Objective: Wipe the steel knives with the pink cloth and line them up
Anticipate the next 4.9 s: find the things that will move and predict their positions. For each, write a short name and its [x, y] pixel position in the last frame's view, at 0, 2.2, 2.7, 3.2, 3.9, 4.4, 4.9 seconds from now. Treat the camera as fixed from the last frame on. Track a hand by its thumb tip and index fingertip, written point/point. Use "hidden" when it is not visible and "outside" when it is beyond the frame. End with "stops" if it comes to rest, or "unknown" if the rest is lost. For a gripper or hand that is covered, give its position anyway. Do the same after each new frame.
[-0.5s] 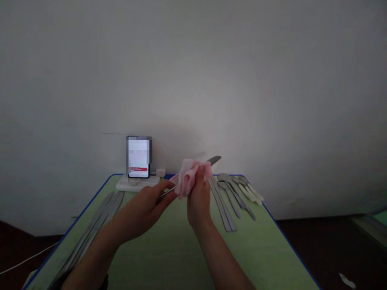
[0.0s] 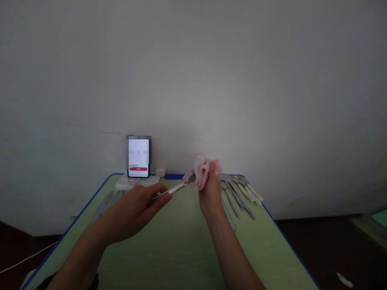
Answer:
pink and white cloth: hidden [226, 167] [184, 177] [204, 169] [214, 169] [193, 187] [167, 208]
steel table knife: [183, 184] [202, 183] [193, 175] [192, 185] [193, 182] [181, 186] [167, 190]
left hand: [172, 196]/[165, 205] [178, 202]/[164, 222] [182, 199]/[176, 210] [167, 211]/[155, 224] [163, 200]/[156, 216] [173, 197]/[168, 211] [159, 168]/[162, 174]

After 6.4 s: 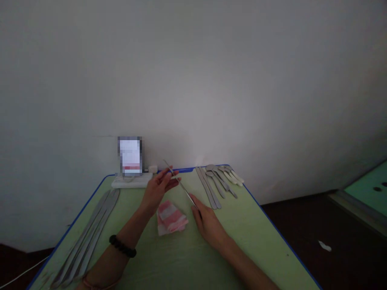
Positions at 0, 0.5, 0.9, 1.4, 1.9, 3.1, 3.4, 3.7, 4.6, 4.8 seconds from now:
steel table knife: [181, 184] [195, 194] [197, 195] [197, 193] [195, 191] [191, 196] [188, 198] [191, 196] [198, 188] [198, 188]
left hand: [173, 172]/[175, 170] [194, 176]/[191, 182] [196, 185]/[192, 176] [196, 181]/[193, 172] [191, 179]/[192, 173] [192, 180]/[193, 174] [192, 181]/[194, 175] stops
right hand: [193, 208]/[187, 195] [202, 210]/[201, 198] [206, 208]/[205, 201] [204, 211]/[203, 200] [203, 210]/[200, 206] [203, 211]/[197, 202] [200, 215]/[194, 204] [201, 217]/[191, 207] [205, 211]/[201, 202] [206, 209]/[202, 201]

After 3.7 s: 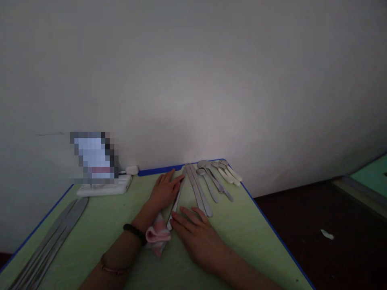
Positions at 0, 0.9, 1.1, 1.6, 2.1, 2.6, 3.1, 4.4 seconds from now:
pink and white cloth: [158, 235] [158, 235] [158, 235] [158, 235] [158, 235] [152, 227] [140, 213] [165, 196]
steel table knife: [177, 201] [185, 190] [186, 189] [188, 187] [189, 186] [189, 193] stops
left hand: [178, 183]/[183, 175] [180, 184]/[183, 177] [179, 184]/[184, 176] [179, 185]/[184, 177] [178, 185]/[183, 176] [146, 201]/[155, 190] [97, 242]/[92, 222] unknown
right hand: [182, 234]/[169, 221] [188, 224]/[185, 211] [190, 222]/[186, 209] [189, 223]/[188, 209] [190, 222]/[187, 208] [162, 252]/[149, 232] [133, 234]/[127, 223] [161, 204]/[165, 200]

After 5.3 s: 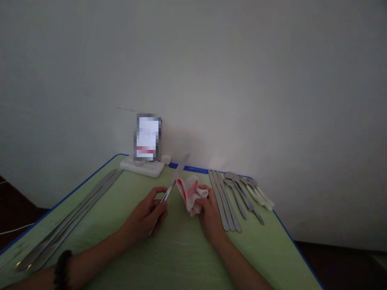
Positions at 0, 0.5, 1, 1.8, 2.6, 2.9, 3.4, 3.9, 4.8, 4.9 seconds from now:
pink and white cloth: [192, 194] [188, 202] [190, 195] [190, 196] [190, 198] [192, 195] [185, 200] [186, 198] [192, 195] [193, 195]
steel table knife: [170, 189] [176, 190] [178, 196] [180, 200] [184, 208] [187, 205] [187, 201] [185, 202] [184, 210] [185, 210]
left hand: [169, 199]/[169, 190] [170, 207]/[172, 197] [175, 207]/[178, 211] [176, 211]/[177, 221] [177, 215]/[178, 229] [176, 217]/[179, 226] [176, 213]/[170, 228] [177, 210]/[173, 218] [173, 238]/[160, 244] [174, 237]/[160, 244]
right hand: [198, 197]/[200, 189] [191, 196]/[196, 189] [205, 188]/[202, 188] [202, 189]/[196, 189] [199, 191]/[196, 189] [202, 188]/[199, 187] [194, 195]/[190, 191] [197, 193]/[194, 191] [202, 187]/[199, 184] [204, 186]/[200, 183]

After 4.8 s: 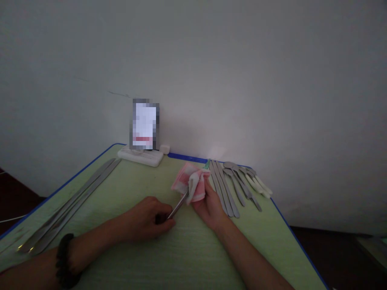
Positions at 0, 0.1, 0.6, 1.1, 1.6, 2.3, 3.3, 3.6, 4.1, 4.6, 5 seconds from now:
pink and white cloth: [191, 183] [192, 183] [183, 191] [196, 182] [192, 182] [183, 191] [182, 193] [180, 192] [187, 189] [188, 187] [184, 190]
steel table knife: [184, 197] [184, 197] [184, 195] [183, 201] [184, 193] [185, 186] [189, 179] [190, 178] [186, 187] stops
left hand: [173, 222]/[160, 228] [174, 222]/[160, 228] [175, 219]/[164, 227] [168, 226]/[155, 234] [175, 215]/[179, 214] [175, 206]/[169, 218] [177, 210]/[168, 223] [176, 213]/[168, 223] [175, 214]/[166, 225] [175, 213]/[165, 224] [175, 213]/[168, 221]
right hand: [202, 175]/[198, 172] [204, 173]/[200, 171] [189, 184]/[184, 184] [202, 174]/[199, 174] [202, 174]/[194, 174] [185, 188]/[182, 185] [189, 185]/[183, 189] [183, 195]/[181, 188] [194, 187]/[191, 185] [209, 173]/[189, 178] [194, 193]/[191, 187]

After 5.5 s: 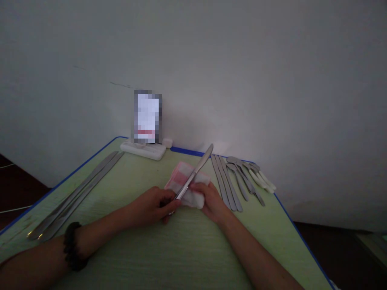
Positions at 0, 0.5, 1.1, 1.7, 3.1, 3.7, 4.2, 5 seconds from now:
pink and white cloth: [187, 185] [188, 184] [189, 188] [186, 187] [183, 183] [181, 183] [180, 183] [180, 188]
steel table knife: [190, 180] [190, 180] [194, 180] [193, 179] [188, 176] [186, 179] [179, 193] [175, 197]
left hand: [181, 204]/[170, 214] [181, 202]/[171, 214] [180, 198]/[173, 208] [181, 196]/[174, 204] [179, 194]/[173, 205] [180, 194]/[174, 206] [177, 204]/[176, 209] [177, 204]/[166, 215]
right hand: [192, 184]/[190, 179] [193, 185]/[192, 181] [193, 181]/[190, 179] [193, 184]/[190, 179] [195, 176]/[190, 175] [192, 177]/[187, 174] [193, 175]/[191, 172] [190, 179]/[190, 176]

